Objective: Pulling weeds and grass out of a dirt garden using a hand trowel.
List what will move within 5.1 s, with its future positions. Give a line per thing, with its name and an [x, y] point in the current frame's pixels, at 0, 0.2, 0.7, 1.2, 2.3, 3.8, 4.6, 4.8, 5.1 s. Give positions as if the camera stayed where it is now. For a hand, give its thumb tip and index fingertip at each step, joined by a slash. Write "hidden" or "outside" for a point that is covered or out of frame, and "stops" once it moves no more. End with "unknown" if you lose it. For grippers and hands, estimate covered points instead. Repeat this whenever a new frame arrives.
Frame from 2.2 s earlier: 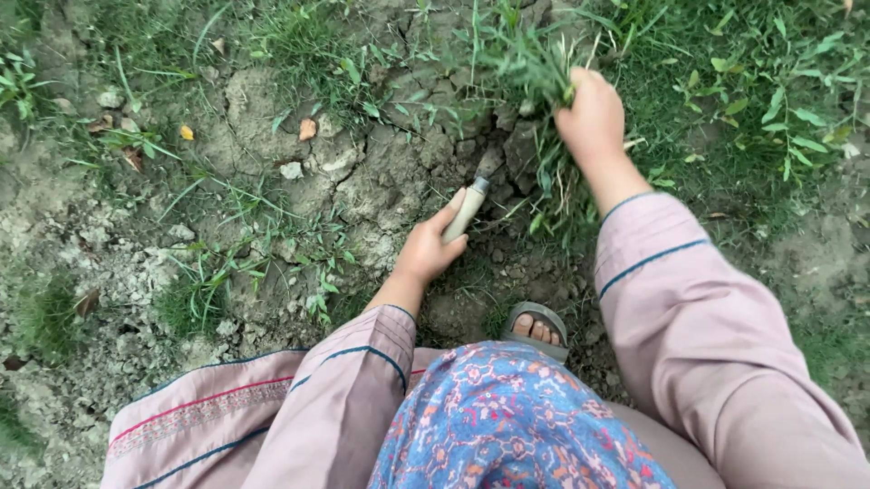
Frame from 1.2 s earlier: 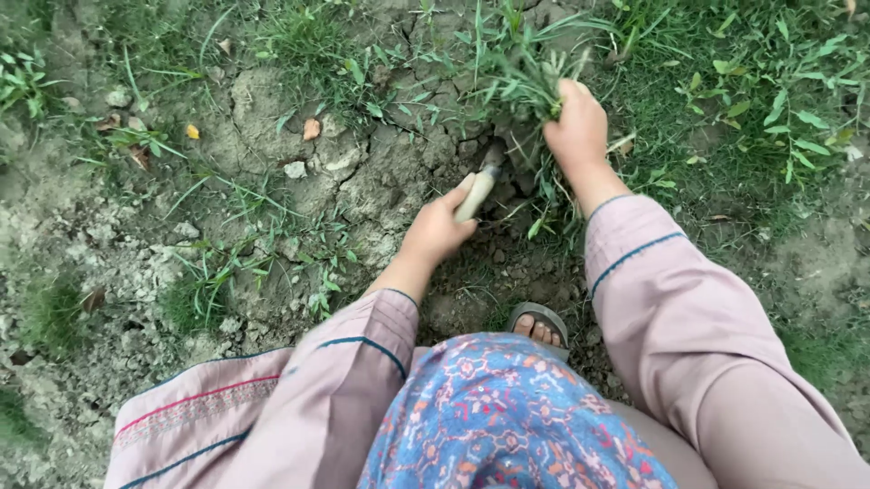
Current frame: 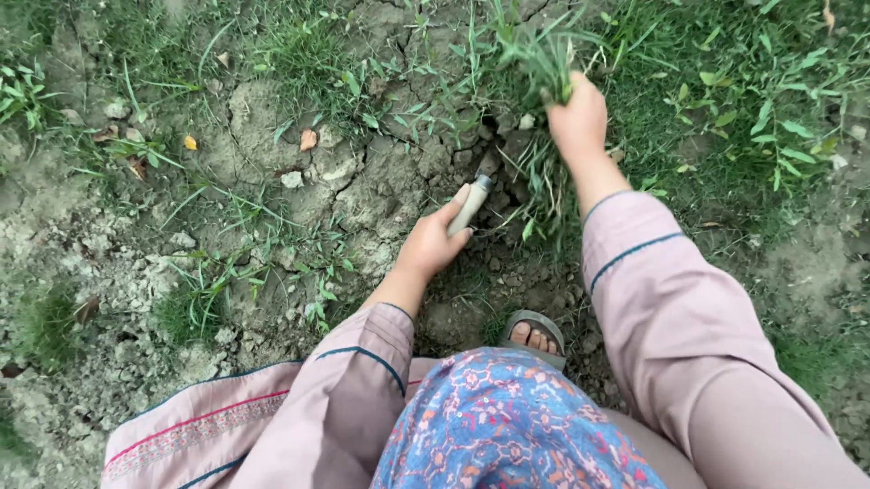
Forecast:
hand trowel with pale wooden handle: [480, 192] [477, 191] [480, 191] [415, 203] [499, 148] [514, 172] [509, 155] [501, 152] [483, 165]
bunch of green weeds and grass: [551, 125] [532, 151] [536, 138] [563, 116] [550, 120] [552, 123] [553, 138] [556, 132] [571, 137]
left hand: [469, 236]/[465, 186] [470, 234]/[465, 182] [473, 236]/[464, 187] [374, 268]/[366, 232] [518, 171]/[513, 163] [532, 216]/[515, 204] [505, 166]/[492, 161] [497, 162]/[487, 158] [456, 181]/[451, 174]
right hand: [546, 93]/[557, 80] [550, 138]/[551, 113] [542, 110]/[552, 103] [543, 96]/[550, 82] [543, 102]/[553, 87] [548, 135]/[566, 104] [557, 134]/[569, 104] [561, 131]/[573, 103] [573, 124]/[588, 91]

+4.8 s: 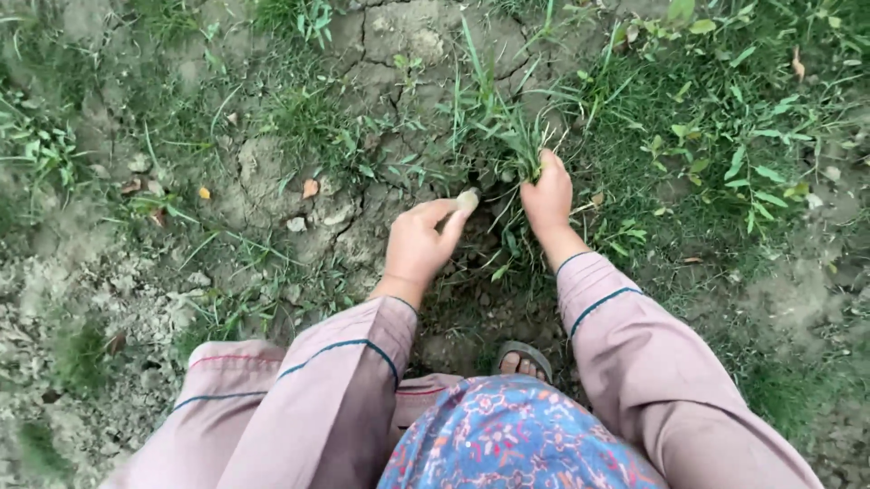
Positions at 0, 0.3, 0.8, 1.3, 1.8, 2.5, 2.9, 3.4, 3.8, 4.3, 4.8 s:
hand trowel with pale wooden handle: [468, 201] [456, 211] [451, 208] [449, 212] [449, 212] [450, 210] [450, 210] [449, 208] [443, 210] [444, 198] [459, 204]
bunch of green weeds and grass: [526, 179] [539, 183] [549, 187] [576, 206] [558, 182] [570, 171] [555, 171] [559, 165] [527, 185] [528, 183] [642, 284]
left hand: [464, 210]/[457, 206] [434, 226]/[431, 220] [431, 230]/[428, 219] [429, 231]/[428, 217] [429, 231]/[428, 218] [428, 231]/[426, 215] [428, 231]/[427, 215] [427, 232]/[425, 215] [430, 237]/[427, 215] [445, 211]/[439, 193] [453, 216]/[446, 199]
right hand: [530, 178]/[539, 155] [539, 173]/[550, 144] [547, 174]/[554, 153] [572, 187]/[579, 177] [551, 165]/[551, 158] [557, 132]/[564, 136] [534, 153]/[543, 153] [569, 146]/[566, 130] [539, 178]/[532, 165] [546, 172]/[540, 168] [641, 261]/[647, 253]

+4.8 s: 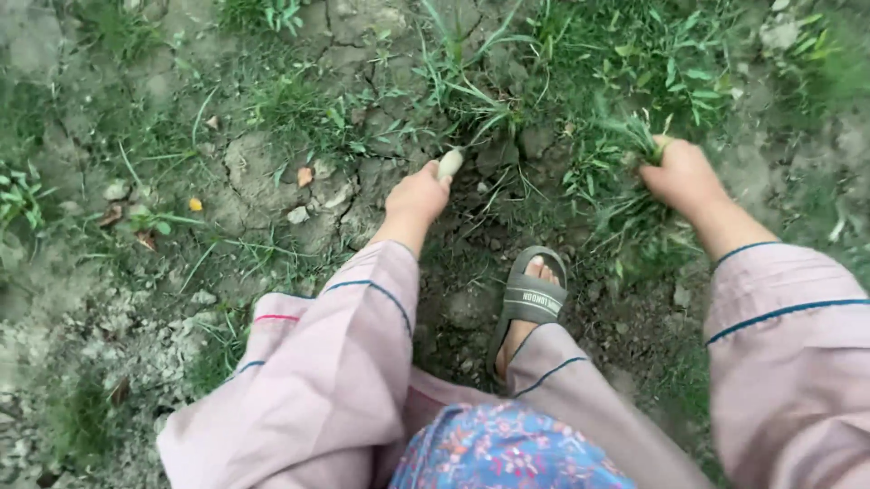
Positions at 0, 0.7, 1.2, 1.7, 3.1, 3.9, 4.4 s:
hand trowel with pale wooden handle: [450, 163] [489, 145] [526, 129] stops
bunch of green weeds and grass: [642, 187] [601, 212] stops
left hand: [447, 178]/[434, 166] [511, 87]/[505, 89] [477, 84]/[473, 85] [484, 85]/[477, 88] [470, 81]/[470, 66] [469, 64]/[477, 36] [481, 90]/[496, 42]
right hand: [635, 165]/[637, 158] [598, 200]/[602, 196] [610, 205]/[612, 196] [611, 203]/[612, 197] [597, 191]/[595, 193] stops

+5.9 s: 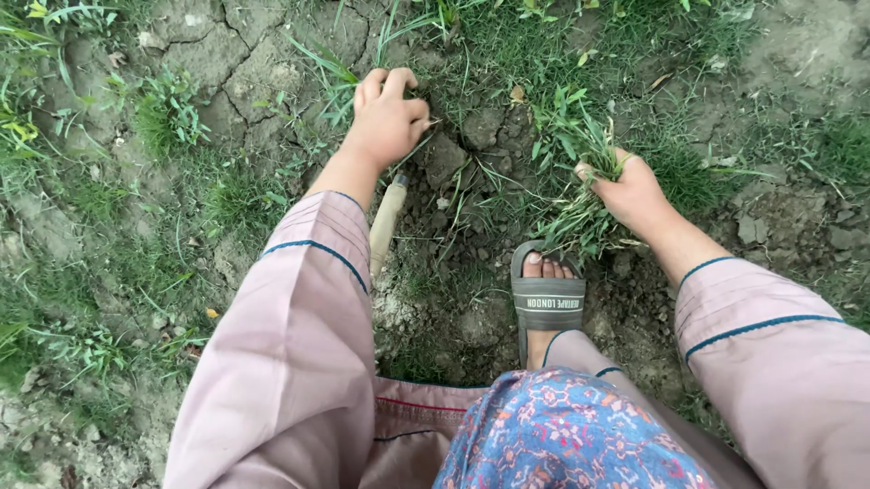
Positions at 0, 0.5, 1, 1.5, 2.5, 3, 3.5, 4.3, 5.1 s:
bunch of green weeds and grass: [593, 187] [589, 190] [590, 186] [584, 184] [497, 177] [468, 164] [452, 152] [527, 157] [522, 169]
left hand: [426, 128]/[423, 123] [417, 95]/[415, 97] [410, 95]/[409, 109] [385, 88]/[370, 103] [387, 125]/[389, 134] [412, 138]/[408, 137] [388, 128]/[385, 129] [407, 163]/[406, 162] [373, 200]/[381, 207]
right hand: [577, 172]/[578, 168] [575, 170]/[579, 165] [578, 172]/[579, 167] [571, 168]/[574, 164] [473, 153]/[467, 150] [443, 139]/[435, 126] [440, 138]/[424, 117] [509, 127]/[510, 118] [499, 141]/[504, 142]

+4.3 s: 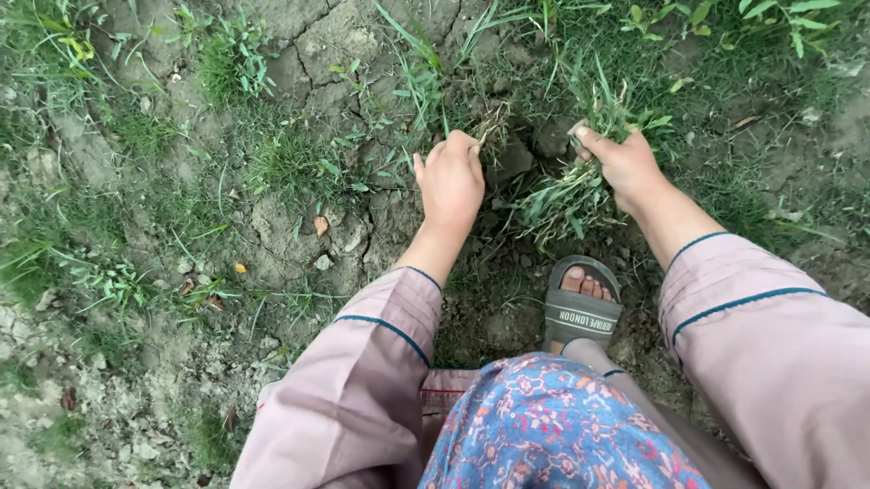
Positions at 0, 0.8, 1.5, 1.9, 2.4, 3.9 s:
bunch of green weeds and grass: [591, 166] [585, 177] [597, 218] [610, 225] [656, 222] [681, 238]
left hand: [475, 149]/[473, 147] [439, 178]/[445, 185] [559, 235]/[563, 223] [529, 232]/[531, 225] [534, 185]/[539, 150] [586, 215]/[587, 204]
right hand: [581, 133]/[583, 124] [569, 144]/[572, 147] [581, 199]/[566, 194] [599, 204]/[595, 182] [641, 202]/[654, 193] [675, 205]/[675, 205]

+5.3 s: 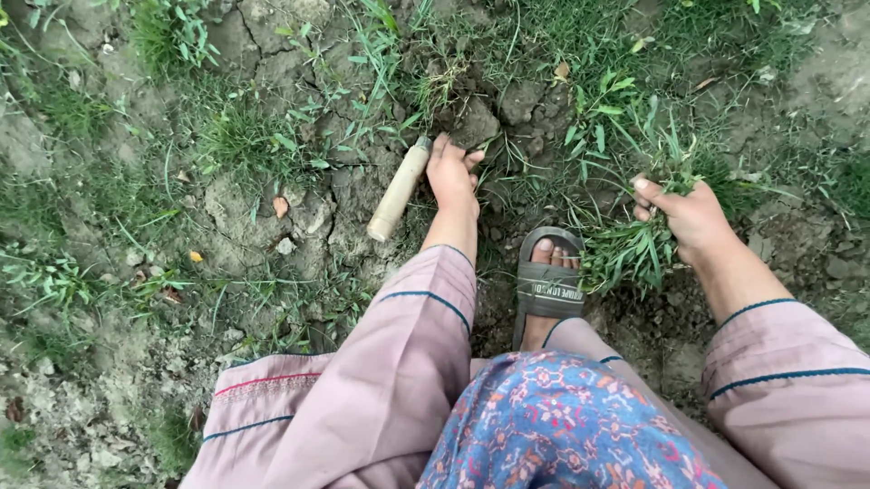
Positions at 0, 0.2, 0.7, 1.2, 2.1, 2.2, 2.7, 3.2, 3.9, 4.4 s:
hand trowel with pale wooden handle: [412, 164] [412, 164] [412, 164] [412, 164] [412, 164] [412, 164] [415, 154] [405, 156] [378, 189] [307, 167]
bunch of green weeds and grass: [648, 215] [653, 213] [648, 210] [647, 209] [600, 201] [601, 194] [560, 154] [499, 120] [487, 128] [579, 140]
left hand: [456, 151]/[448, 130] [462, 143]/[454, 126] [465, 116]/[457, 108] [458, 120]/[452, 114] [549, 208]/[556, 187] [501, 193]/[497, 162] [427, 177]/[410, 151] [422, 177]/[404, 149] [399, 212]/[392, 168] [373, 254]/[335, 183]
right hand: [639, 184]/[640, 184] [641, 181]/[645, 182] [634, 179]/[635, 180] [631, 178]/[632, 179] [578, 176]/[574, 179] [581, 172]/[574, 178] [531, 120]/[539, 124] [479, 101]/[494, 94] [461, 107]/[464, 103] [564, 107]/[564, 112]

